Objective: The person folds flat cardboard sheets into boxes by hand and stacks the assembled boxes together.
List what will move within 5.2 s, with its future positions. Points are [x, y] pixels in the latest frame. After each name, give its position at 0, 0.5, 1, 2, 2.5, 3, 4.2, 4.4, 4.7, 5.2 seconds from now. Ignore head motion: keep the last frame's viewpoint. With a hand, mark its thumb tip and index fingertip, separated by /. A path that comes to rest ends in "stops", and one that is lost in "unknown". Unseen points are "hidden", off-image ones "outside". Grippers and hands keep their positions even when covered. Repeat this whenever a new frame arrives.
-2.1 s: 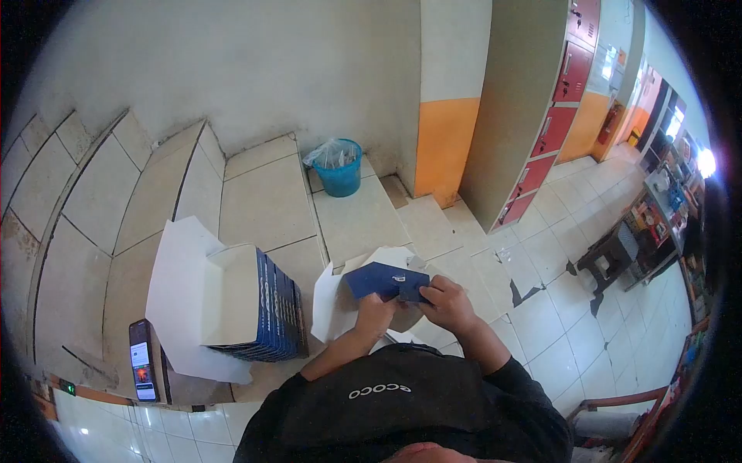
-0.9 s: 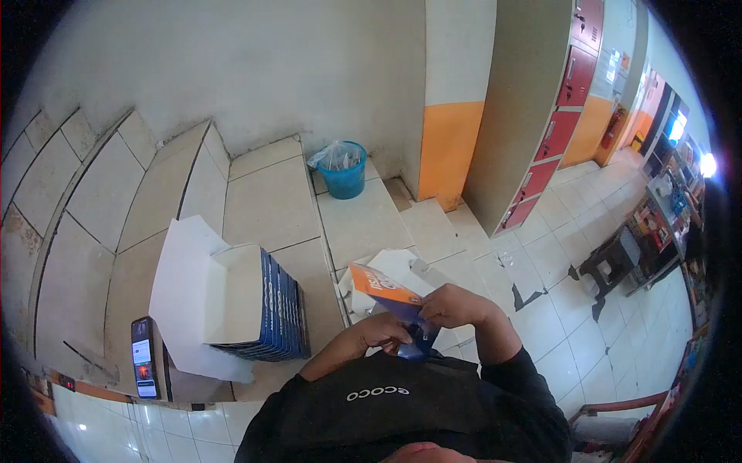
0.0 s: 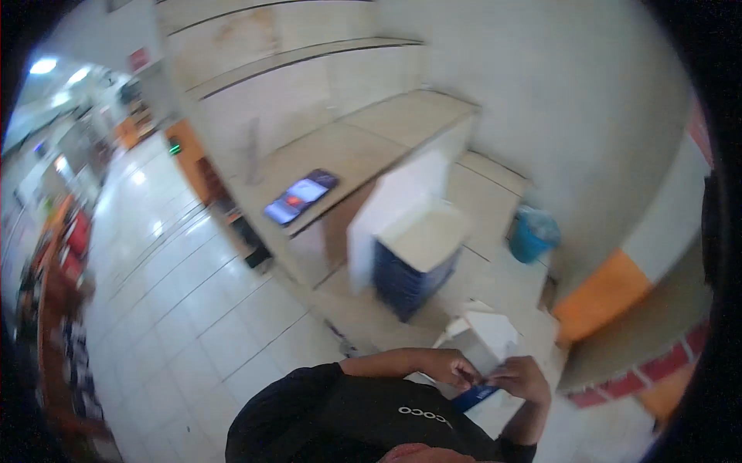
blue and white cardboard box: [473, 368] [444, 379] [509, 207] [435, 223] [430, 218] [430, 218] [433, 226] stops
left hand: [467, 391]/[471, 385] [410, 401]/[408, 400] [408, 308]/[422, 293] [409, 284]/[423, 272] [415, 285]/[425, 273] [420, 280]/[424, 275] [415, 264]/[415, 264] [416, 275]/[414, 268] [425, 300]/[428, 297] [426, 304]/[431, 302]
right hand: [493, 386]/[493, 379] [507, 346]/[507, 336] [538, 298]/[541, 275] [465, 255]/[461, 230] [427, 259]/[438, 257] [438, 224]/[446, 225] [515, 239]/[514, 242] [453, 354]/[470, 357] [440, 377]/[452, 376] [450, 379]/[459, 379]

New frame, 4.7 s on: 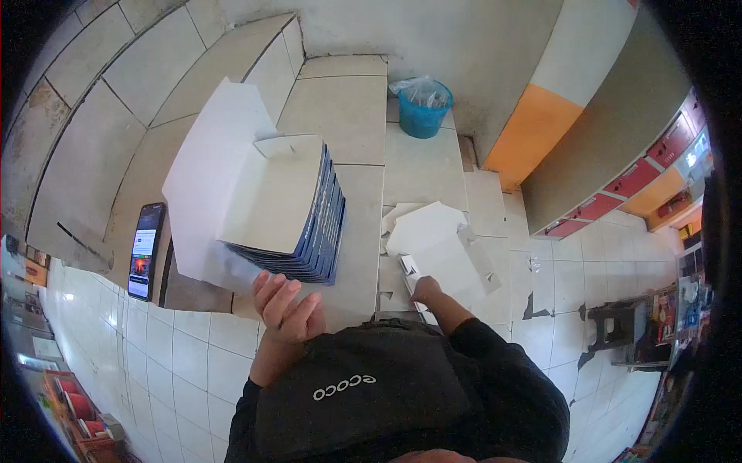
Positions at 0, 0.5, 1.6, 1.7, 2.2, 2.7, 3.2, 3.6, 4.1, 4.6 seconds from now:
blue and white cardboard box: [444, 255] [444, 255] [457, 266] [458, 268] [484, 301] [534, 365] [522, 278] [518, 292] [522, 263] [514, 281]
left hand: [314, 299]/[314, 298] [320, 301]/[321, 300] [365, 326]/[371, 326] [365, 329]/[371, 331] [414, 321]/[418, 305] [466, 292]/[466, 294] [467, 244]/[470, 242] [459, 241]/[458, 231] [464, 267]/[479, 260] [473, 253]/[475, 232]
right hand: [409, 302]/[421, 293] [421, 296]/[429, 290] [438, 327]/[427, 312] [440, 327]/[430, 313] [485, 284]/[483, 282] [516, 284]/[522, 281] [468, 285]/[528, 243] [503, 280]/[505, 273] [488, 276]/[500, 260] [498, 285]/[507, 258]

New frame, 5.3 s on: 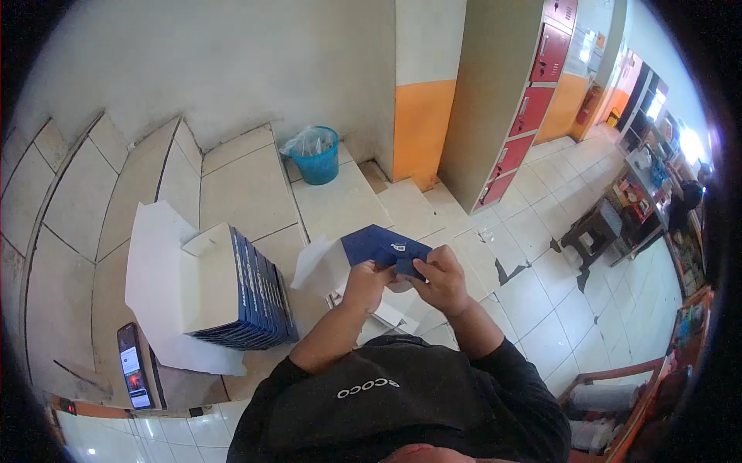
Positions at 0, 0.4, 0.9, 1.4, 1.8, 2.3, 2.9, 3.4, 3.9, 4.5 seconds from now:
blue and white cardboard box: [369, 257] [362, 248] [365, 260] [398, 295] [390, 281] [338, 194] [179, 285] [184, 298] stops
left hand: [399, 267]/[396, 263] [384, 271]/[388, 262] [388, 292]/[388, 282] [395, 322]/[402, 314] [374, 337]/[383, 314] [268, 321]/[245, 298] [240, 347]/[238, 338] [242, 346]/[234, 340] [240, 346]/[239, 340] [240, 348]/[239, 344]
right hand: [408, 280]/[417, 269] [391, 287]/[396, 268] [397, 283]/[398, 272] [404, 285]/[403, 280] [425, 285]/[417, 274] [378, 251]/[377, 244] [225, 270]/[213, 266] [222, 332]/[219, 322] [231, 328]/[223, 330] [235, 334]/[227, 335]

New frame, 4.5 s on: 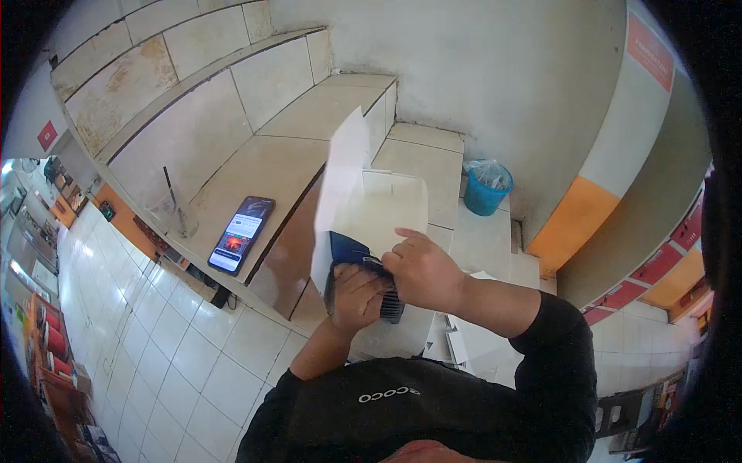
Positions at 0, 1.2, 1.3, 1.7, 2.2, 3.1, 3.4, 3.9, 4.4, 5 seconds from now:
blue and white cardboard box: [380, 216] [390, 221] [391, 218] [389, 216] [399, 221] [399, 218] [399, 210] [401, 205] [410, 208] [407, 219]
left hand: [383, 288]/[387, 285] [395, 285]/[394, 281] [395, 286]/[396, 281] [394, 288]/[398, 280] [397, 284]/[395, 279] [381, 285]/[374, 277] [373, 277]/[373, 271] [372, 277]/[374, 262] [366, 274]/[370, 264] [407, 275]/[403, 274]
right hand: [399, 275]/[396, 271] [405, 268]/[406, 262] [405, 266]/[407, 261] [410, 275]/[405, 265] [407, 278]/[405, 268] [396, 265]/[408, 256] [373, 257]/[382, 251] [379, 258]/[380, 250] [375, 261]/[375, 253] [403, 176]/[413, 177]

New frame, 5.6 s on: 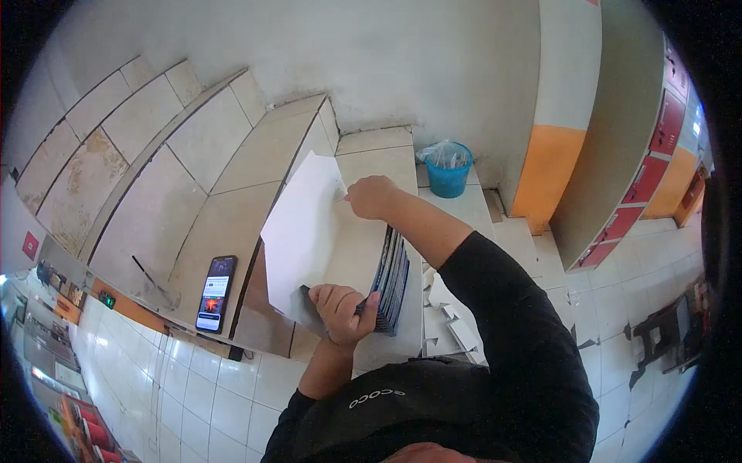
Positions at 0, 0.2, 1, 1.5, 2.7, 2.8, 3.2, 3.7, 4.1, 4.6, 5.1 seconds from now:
blue and white cardboard box: [350, 247] [352, 247] [355, 226] stops
blue and white cardboard box: [450, 303] [450, 303] [450, 303] [450, 303] [532, 332] [539, 354] [532, 361] [541, 354] [541, 276] [530, 279] [523, 251]
left hand: [376, 293]/[361, 303] [375, 289]/[362, 301] [350, 287]/[337, 282] [383, 301]/[376, 299] [503, 311]/[501, 310] [508, 327]/[510, 329] [493, 350]/[499, 347] [494, 350]/[496, 350] [525, 285]/[527, 277] [514, 288]/[513, 286] [510, 295]/[516, 289]
right hand: [348, 200]/[359, 200] [358, 184]/[364, 184] [455, 346]/[470, 339] [481, 364]/[471, 346] [548, 307]/[547, 308] [536, 316]/[538, 315] [510, 349]/[515, 346] [504, 361]/[508, 355] [499, 321]/[534, 297] [529, 322]/[530, 315] [524, 312]/[530, 298]

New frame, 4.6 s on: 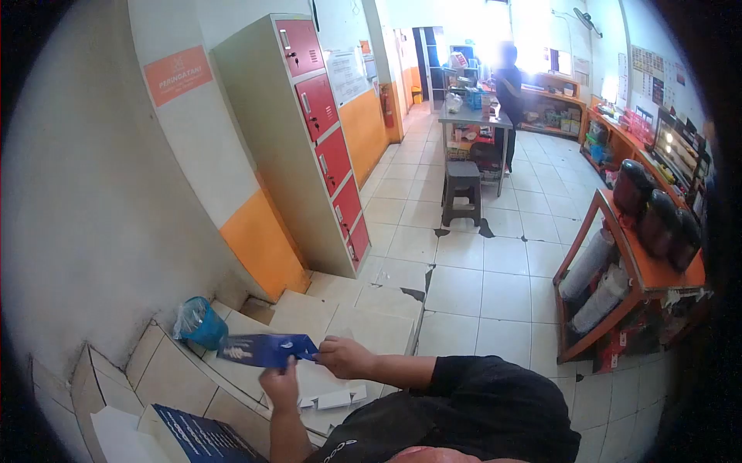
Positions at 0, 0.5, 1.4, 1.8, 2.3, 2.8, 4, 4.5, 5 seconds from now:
blue and white cardboard box: [272, 353] [253, 343] [284, 356] [285, 362] [283, 368] [328, 372] [355, 380] [294, 361] [161, 397]
left hand: [290, 359]/[289, 359] [300, 362]/[297, 355] [271, 353]/[279, 349] [291, 361]/[290, 355] [300, 356]/[300, 350] [332, 396]/[337, 390] [358, 399]/[361, 390] [300, 404]/[299, 401] outside
right hand: [322, 363]/[315, 360] [311, 363]/[302, 353] [324, 357]/[299, 347] [325, 358]/[315, 357] [313, 361]/[305, 354] [311, 361]/[304, 356] [344, 379]/[339, 382] [309, 354]/[299, 345] [192, 405]/[181, 405]

